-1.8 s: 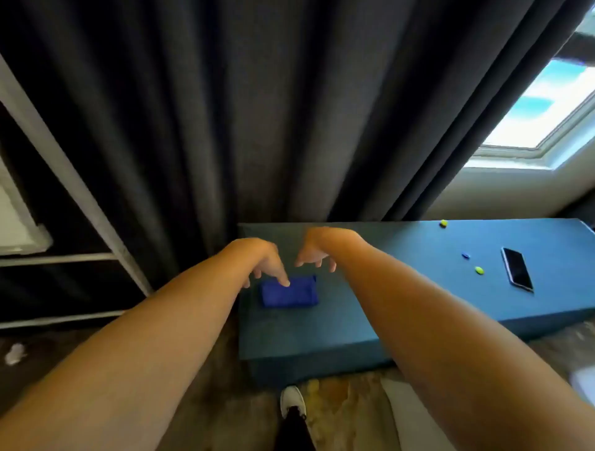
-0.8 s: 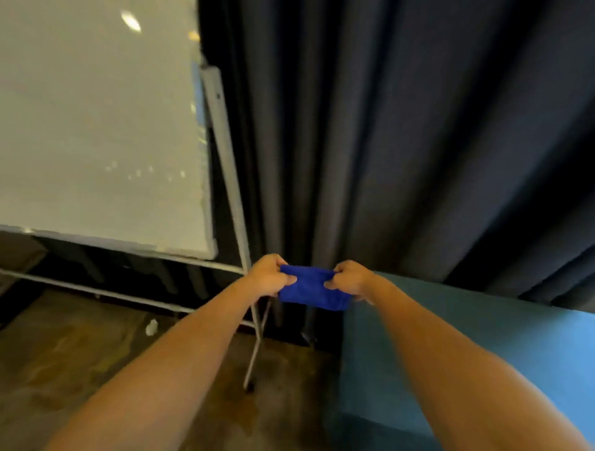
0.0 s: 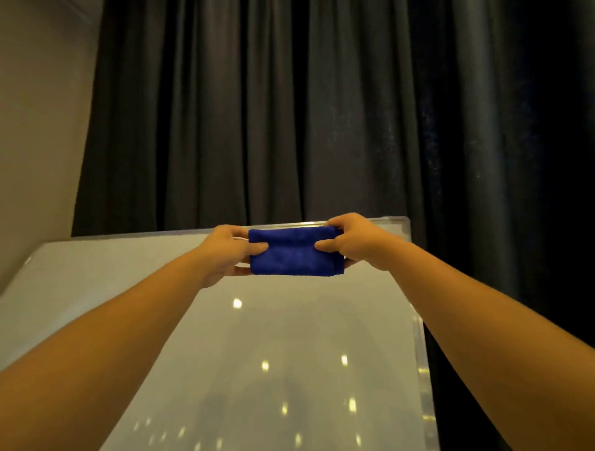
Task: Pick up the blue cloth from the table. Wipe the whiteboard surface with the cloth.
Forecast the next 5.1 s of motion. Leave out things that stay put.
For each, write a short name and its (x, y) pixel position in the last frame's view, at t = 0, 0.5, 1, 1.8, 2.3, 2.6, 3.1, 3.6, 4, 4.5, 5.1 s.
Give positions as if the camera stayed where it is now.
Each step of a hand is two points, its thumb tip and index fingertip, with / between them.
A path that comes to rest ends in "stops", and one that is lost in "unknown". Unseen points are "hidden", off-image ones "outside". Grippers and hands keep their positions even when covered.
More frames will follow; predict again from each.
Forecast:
blue cloth: (296, 251) (246, 221) (227, 221) (226, 232) (242, 230) (243, 230) (237, 233) (234, 238) (251, 226) (275, 223) (329, 221)
left hand: (268, 246)/(264, 238) (231, 217)/(224, 208) (219, 216)/(213, 207) (220, 224)/(219, 222) (229, 240)/(222, 226) (221, 247)/(216, 227) (219, 253)/(213, 233) (222, 258)/(213, 238) (236, 256)/(220, 243) (255, 261)/(241, 238) (330, 259)/(307, 231)
right hand: (317, 243)/(316, 237) (268, 213)/(267, 209) (247, 216)/(249, 212) (211, 249)/(224, 225) (226, 237)/(249, 217) (247, 248)/(252, 228) (244, 254)/(247, 233) (243, 257)/(245, 237) (244, 240)/(260, 224) (264, 239)/(283, 220) (317, 244)/(330, 223)

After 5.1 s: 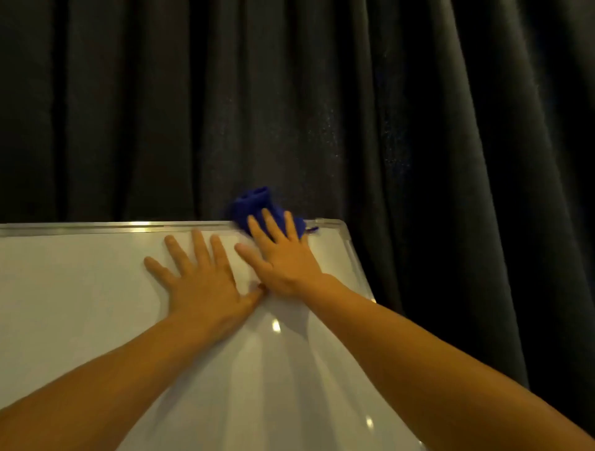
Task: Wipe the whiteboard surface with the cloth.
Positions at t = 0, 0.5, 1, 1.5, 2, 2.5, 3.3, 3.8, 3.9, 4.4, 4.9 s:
blue cloth: (267, 214) (342, 230) (426, 428) (415, 351) (436, 422) outside outside outside outside outside outside
left hand: (263, 277)/(213, 231) (313, 312)/(299, 253) (346, 355)/(325, 277) (371, 379)/(343, 291) (367, 390)/(342, 301) (420, 447)/(418, 374) outside outside outside outside outside
right hand: (239, 252)/(251, 219) (320, 257)/(345, 230) outside/(431, 420) (391, 371)/(448, 367) (371, 439)/(429, 397) outside outside outside outside outside outside

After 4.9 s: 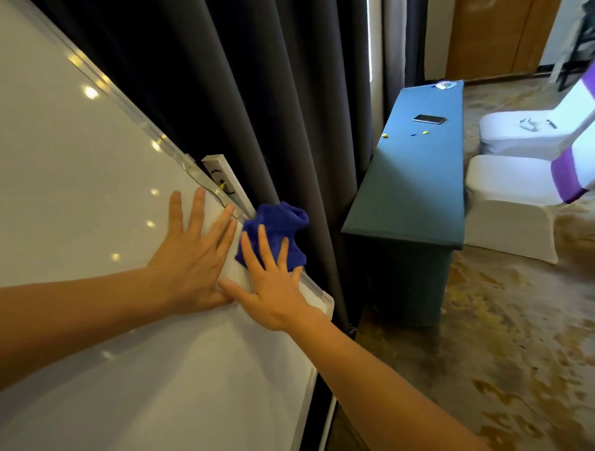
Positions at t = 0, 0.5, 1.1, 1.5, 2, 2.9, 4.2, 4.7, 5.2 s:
blue cloth: (272, 236) (268, 237) (316, 297) (300, 380) (374, 415) (399, 324) (358, 358) (345, 439) (358, 428)
left hand: (246, 286)/(238, 212) (248, 285)/(234, 210) (268, 346)/(272, 277) (268, 373)/(276, 303) (310, 428)/(323, 338) (353, 438)/(327, 373) (395, 388)/(403, 435) (340, 345)/(341, 354) (325, 349)/(358, 391)
right hand: (224, 279)/(248, 233) (234, 267)/(259, 227) (284, 304)/(308, 285) (275, 381)/(288, 369) (373, 375)/(356, 385) (381, 341)/(371, 338) (374, 341)/(373, 368) (352, 416)/outside (362, 383)/(367, 421)

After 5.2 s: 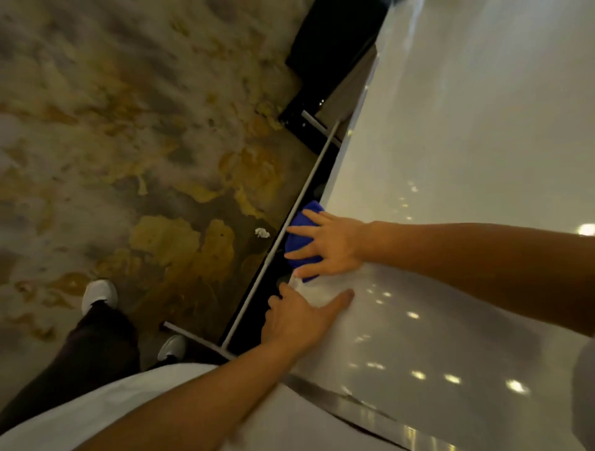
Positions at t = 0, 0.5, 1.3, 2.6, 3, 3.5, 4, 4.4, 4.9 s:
blue cloth: (305, 239) (313, 208) (324, 191) (381, 135) (403, 87) (391, 65) (403, 39) (405, 27) outside
left hand: (352, 290)/(286, 276) (347, 286)/(279, 276) (363, 263)/(289, 241) (401, 171)/(376, 173) (416, 116)/(391, 123) (413, 76)/(394, 87) (375, 66)/(380, 72) (401, 19)/(407, 28) (427, 13)/(415, 25)
right hand: (297, 270)/(285, 250) (301, 231)/(300, 208) (315, 213)/(314, 186) (370, 148)/(377, 126) (394, 97)/(396, 81) (390, 68)/(387, 67) (398, 43)/(400, 36) (398, 31)/(402, 22) outside

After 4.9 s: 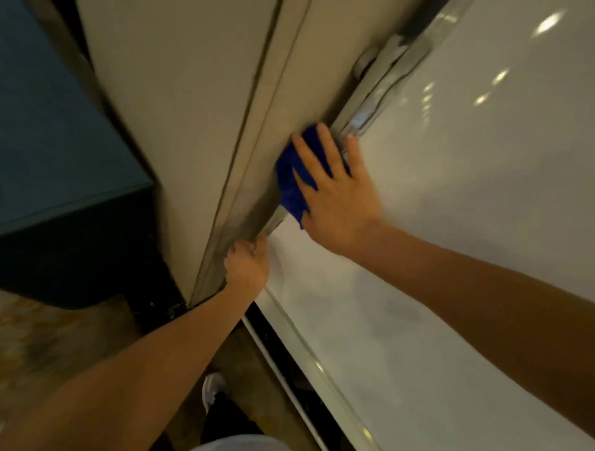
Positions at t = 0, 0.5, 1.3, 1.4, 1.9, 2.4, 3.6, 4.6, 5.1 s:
blue cloth: (307, 174) (343, 138) outside hidden outside hidden hidden hidden hidden
left hand: (263, 235)/(253, 245) (310, 204)/(302, 168) outside outside outside outside unknown
right hand: (298, 204)/(295, 160) (345, 173)/(339, 121) outside unknown

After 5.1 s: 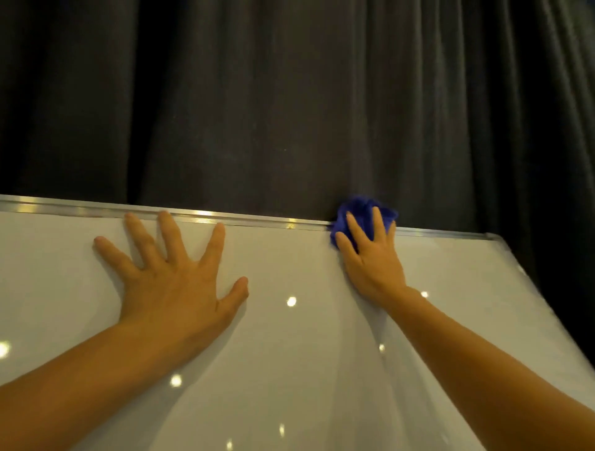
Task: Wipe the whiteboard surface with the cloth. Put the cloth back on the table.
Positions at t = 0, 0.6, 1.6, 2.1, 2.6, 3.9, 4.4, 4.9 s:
blue cloth: (363, 222) (423, 225) (496, 244) outside outside outside outside outside
left hand: (246, 279)/(212, 219) (413, 285)/(365, 237) (514, 305)/(464, 260) (546, 361)/(499, 309) outside/(576, 443) outside outside outside
right hand: (342, 234)/(350, 211) (401, 240)/(399, 213) (492, 253)/(492, 239) outside outside outside outside outside

